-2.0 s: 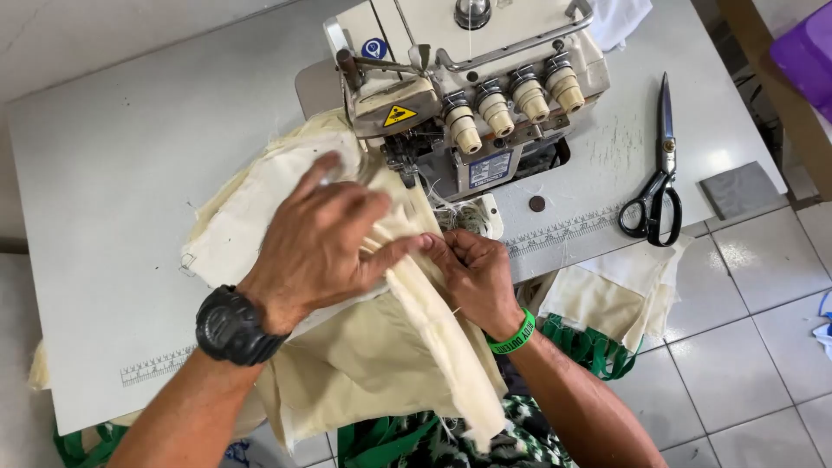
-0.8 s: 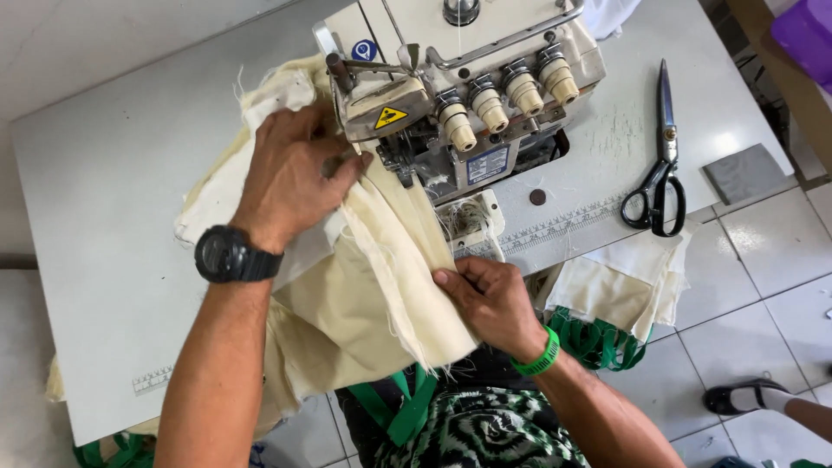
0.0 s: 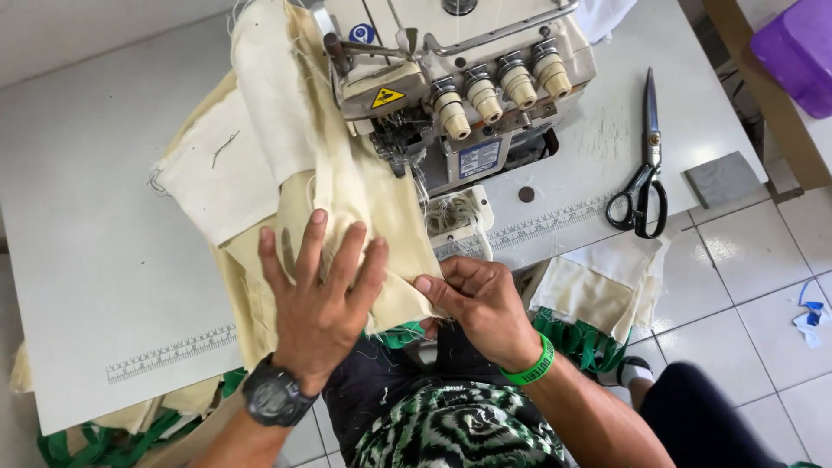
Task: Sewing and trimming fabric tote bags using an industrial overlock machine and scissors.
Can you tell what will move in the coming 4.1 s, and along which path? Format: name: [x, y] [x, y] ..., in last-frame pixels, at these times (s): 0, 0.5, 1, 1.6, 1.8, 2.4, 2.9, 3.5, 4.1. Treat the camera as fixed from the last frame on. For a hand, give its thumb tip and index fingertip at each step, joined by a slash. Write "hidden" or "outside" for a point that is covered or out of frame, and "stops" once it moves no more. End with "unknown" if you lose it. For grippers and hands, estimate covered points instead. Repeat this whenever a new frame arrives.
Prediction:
cream and white tote bag with green handles: [302, 202] [299, 197] [287, 177] [268, 149] [261, 141] [231, 128] [201, 129] [189, 200] [177, 275]
black-handled tailor's scissors: [649, 165] [649, 165] [649, 165] [649, 165] [649, 165] [644, 167] [635, 291] [418, 278] [491, 286]
left hand: [376, 259]/[381, 239] [393, 290]/[414, 269] [383, 273]/[408, 256] [349, 233]/[388, 222] [343, 233]/[383, 206] [334, 192]/[361, 161] [304, 155]/[329, 129] [299, 231]/[313, 202] [290, 348]/[283, 315]
right hand: [424, 280]/[422, 286] [426, 278]/[440, 295] [421, 251]/[419, 247] [406, 211]/[433, 202] [408, 200]/[428, 197] [622, 223]/[654, 182] [652, 341]/[646, 287] [456, 325]/[450, 303] [523, 344]/[523, 303]

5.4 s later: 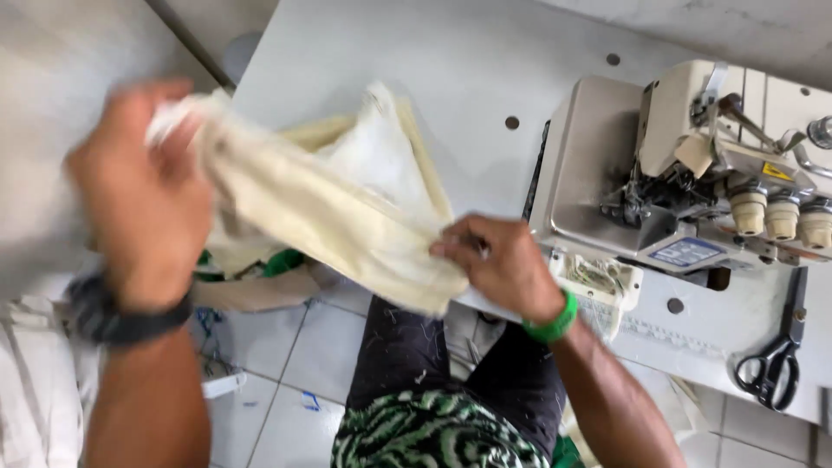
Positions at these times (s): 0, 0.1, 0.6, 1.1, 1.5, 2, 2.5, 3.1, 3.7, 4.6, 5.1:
cream and white tote bag with green handles: [325, 202] [352, 174] [527, 266] [540, 276] [527, 293] [537, 295] [525, 300] [532, 301] [536, 290] [552, 248] [558, 223]
left hand: [180, 119]/[185, 90] outside/[336, 9] [635, 212]/[645, 180] [573, 196]/[590, 193] [633, 241]/[632, 202] [638, 250]/[648, 231] [635, 248]/[628, 219] [634, 253]/[643, 220] [629, 317]/[636, 275] [632, 247]/[633, 209] [615, 202]/[615, 178]
right hand: [434, 248]/[439, 243] [453, 280]/[461, 261] [579, 328]/[582, 301] [487, 346]/[495, 322] [548, 387]/[519, 383] [567, 395]/[535, 382] [558, 386]/[532, 369] [554, 408]/[541, 410] [566, 375]/[555, 379] [588, 311]/[590, 339] [600, 277]/[596, 308]

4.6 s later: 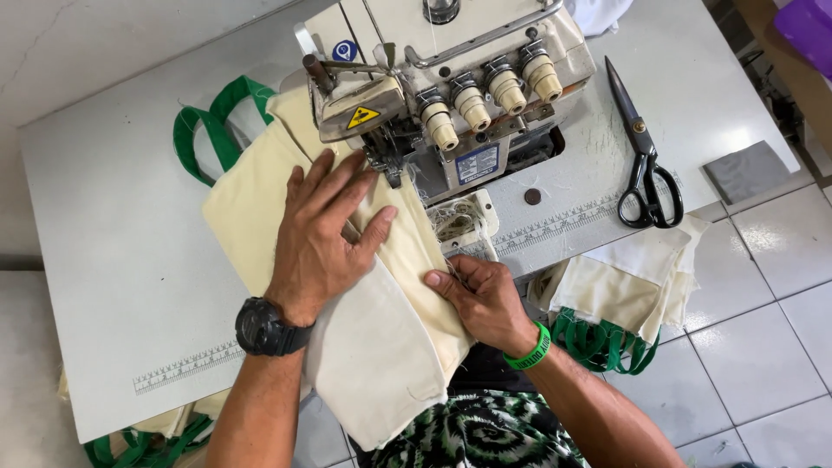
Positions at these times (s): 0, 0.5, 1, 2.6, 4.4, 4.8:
cream and white tote bag with green handles: [341, 260] [333, 233] [319, 223] [271, 211] hidden [193, 254]
black-handled tailor's scissors: [642, 147] [642, 147] [642, 147] [642, 147] [654, 288] [479, 338]
left hand: [391, 214]/[376, 175] [368, 175]/[355, 153] [415, 403]/[409, 345] [417, 244]/[400, 220] [353, 142]/[322, 165] [353, 188]/[336, 162]
right hand: [429, 277]/[452, 297] [404, 248]/[427, 272] [416, 276]/[452, 301] [424, 241]/[426, 234] [688, 342]/[672, 307] [544, 396]/[514, 370]

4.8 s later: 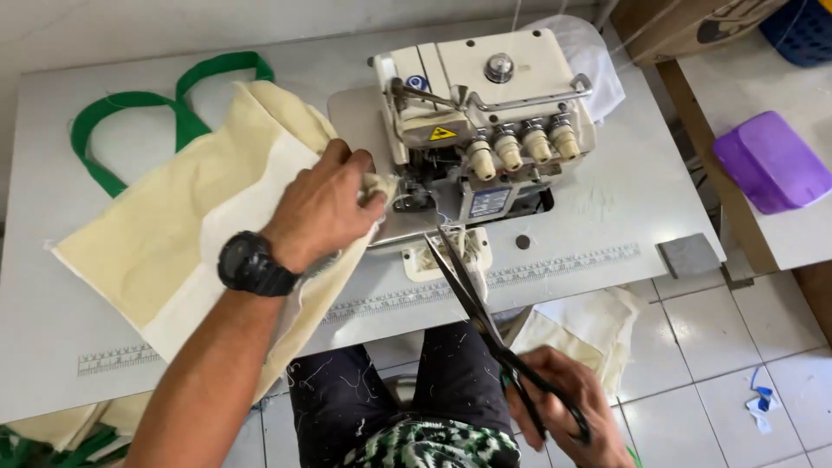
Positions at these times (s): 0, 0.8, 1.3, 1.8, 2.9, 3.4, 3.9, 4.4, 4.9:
cream and white tote bag with green handles: [227, 227] [218, 232] [185, 260] [160, 239] [289, 309] [326, 304] [340, 306] [353, 305] [343, 319]
black-handled tailor's scissors: [498, 344] [435, 261] [558, 357] [617, 231] stops
left hand: [392, 200]/[376, 176] [387, 200]/[369, 179] [336, 226]/[330, 221] [103, 62]/[105, 89] [402, 205]/[400, 184] [414, 219]/[420, 201] [420, 239]/[436, 213] [419, 204]/[417, 198] [417, 267]/[395, 269]
right hand: [550, 401]/[512, 385] [437, 303]/[445, 285] [592, 433]/[588, 383] [606, 274]/[613, 247] [404, 317]/[401, 315] [427, 315]/[417, 314] [436, 326]/[433, 343] [445, 299]/[435, 312] [430, 329]/[448, 353]

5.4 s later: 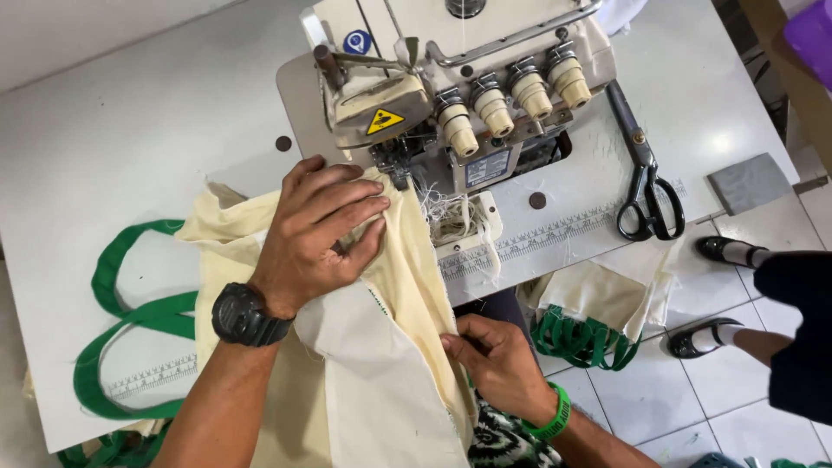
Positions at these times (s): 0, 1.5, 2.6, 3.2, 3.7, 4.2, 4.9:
cream and white tote bag with green handles: [335, 325] [338, 278] [293, 241] [316, 255] [322, 249] [293, 220] [287, 200]
left hand: [383, 214]/[385, 205] [336, 132]/[322, 154] [168, 234]/[150, 213] [410, 218]/[406, 206] [402, 197]/[401, 188] [348, 139]/[342, 151] [420, 288]/[432, 274]
right hand: [442, 337]/[440, 345] [436, 236]/[451, 233] [421, 312]/[454, 318] [460, 325]/[461, 327] [454, 305]/[455, 308] [429, 253]/[428, 260] [441, 273]/[436, 271]

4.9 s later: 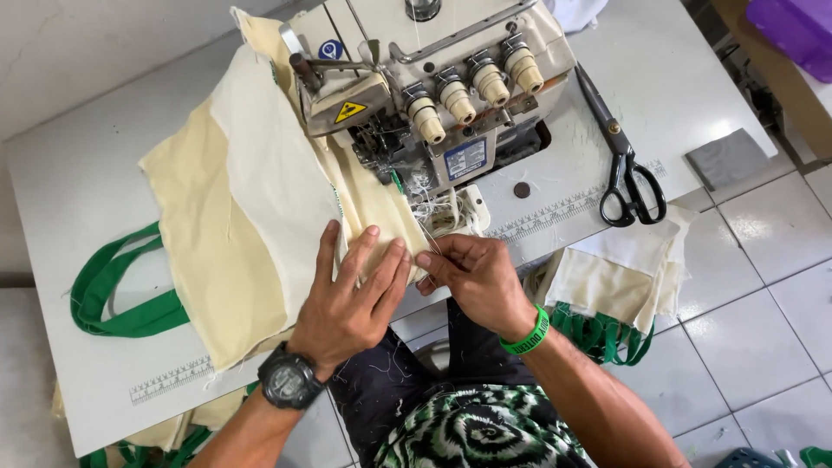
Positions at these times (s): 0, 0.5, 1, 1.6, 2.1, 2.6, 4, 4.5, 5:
cream and white tote bag with green handles: [273, 195] [262, 186] [240, 172] [207, 164] [184, 201] [195, 244] [181, 257] [168, 254] [121, 272]
black-handled tailor's scissors: [621, 148] [621, 148] [621, 148] [617, 152] [553, 316] [370, 262] [584, 154] [563, 156] [450, 206]
left hand: [400, 269]/[409, 256] [392, 263]/[401, 248] [366, 228]/[376, 208] [338, 167]/[341, 162] [313, 156]/[307, 158] [320, 218]/[313, 209] outside [271, 252]/[263, 207] [135, 230]/[121, 194]
right hand: [420, 256]/[417, 256] [410, 236]/[416, 228] [415, 210]/[434, 198] [623, 216]/[630, 175] [601, 373]/[573, 321] [420, 285]/[421, 269] [585, 195]/[603, 156] [570, 207]/[587, 162] [253, 296]/[277, 274]

